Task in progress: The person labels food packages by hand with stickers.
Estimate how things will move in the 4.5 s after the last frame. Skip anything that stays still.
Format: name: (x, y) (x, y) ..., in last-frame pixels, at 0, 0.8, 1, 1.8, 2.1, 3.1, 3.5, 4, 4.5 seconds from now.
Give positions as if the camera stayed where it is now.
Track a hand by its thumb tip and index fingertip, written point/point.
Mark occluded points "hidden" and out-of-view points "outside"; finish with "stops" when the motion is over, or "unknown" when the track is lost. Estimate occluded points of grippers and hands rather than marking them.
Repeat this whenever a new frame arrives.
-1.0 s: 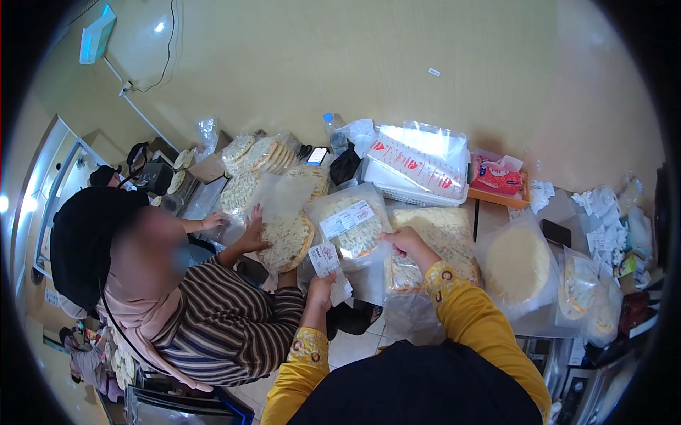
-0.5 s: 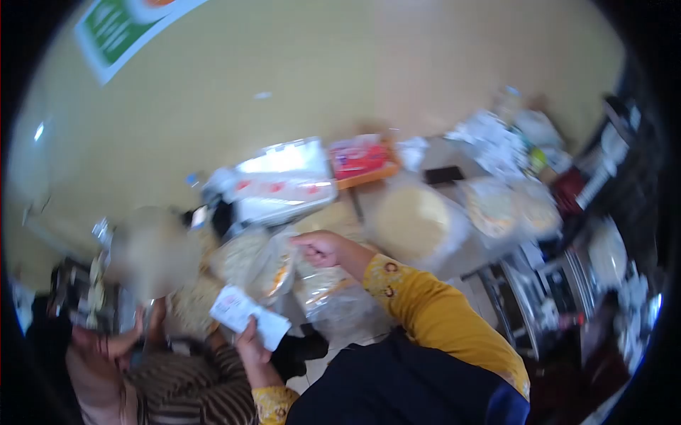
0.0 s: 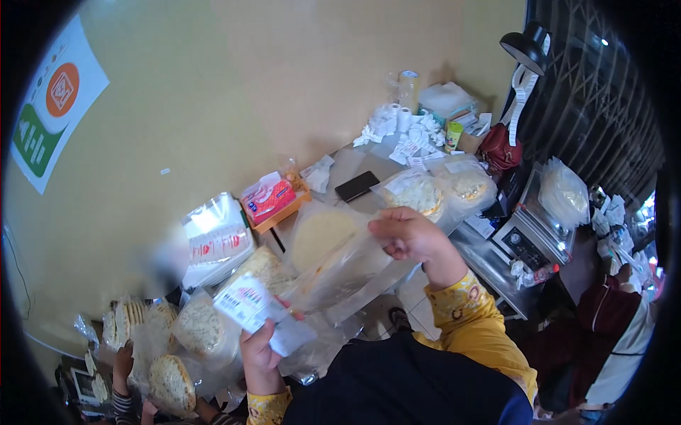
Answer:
bagged pizza with white label: (330, 266) (418, 185) (420, 179) (423, 180) (420, 189) (413, 194) (414, 201) stops
strip of white label stickers: (263, 313) (408, 217) (406, 200) (416, 191) (412, 216) (404, 234) (411, 230) (414, 230) (419, 229)
left hand: (269, 324)/(270, 297) (412, 215)/(412, 212) (411, 199)/(408, 196) (422, 191)/(419, 189) (417, 217)/(416, 214) (410, 241)/(407, 242) (421, 237)/(414, 235) (429, 235)/(422, 235) (435, 237)/(428, 236)
right hand: (372, 224)/(379, 234) (449, 185)/(451, 190) (452, 185)/(451, 188) (438, 193)/(436, 205) (438, 207)/(435, 217) (443, 208)/(450, 216) (442, 210)/(444, 215) (443, 217)/(443, 221) (449, 215)/(450, 219)

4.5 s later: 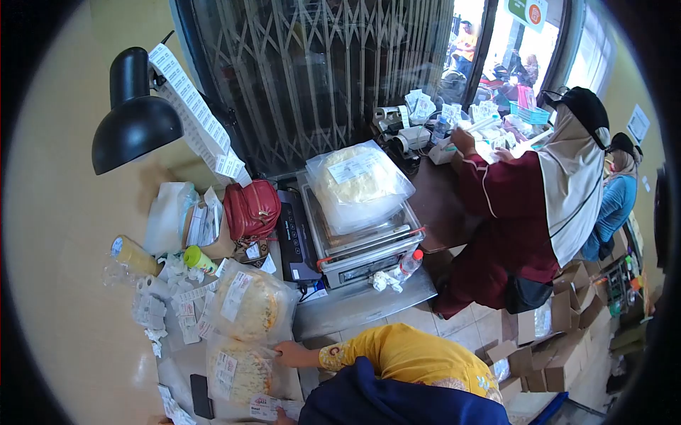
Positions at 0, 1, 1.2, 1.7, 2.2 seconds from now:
strip of white label stickers: (273, 409) outside outside outside outside
left hand: (291, 400)/(286, 397) outside outside outside outside
right hand: (276, 358)/(282, 356) (286, 404)/(286, 402) outside outside outside

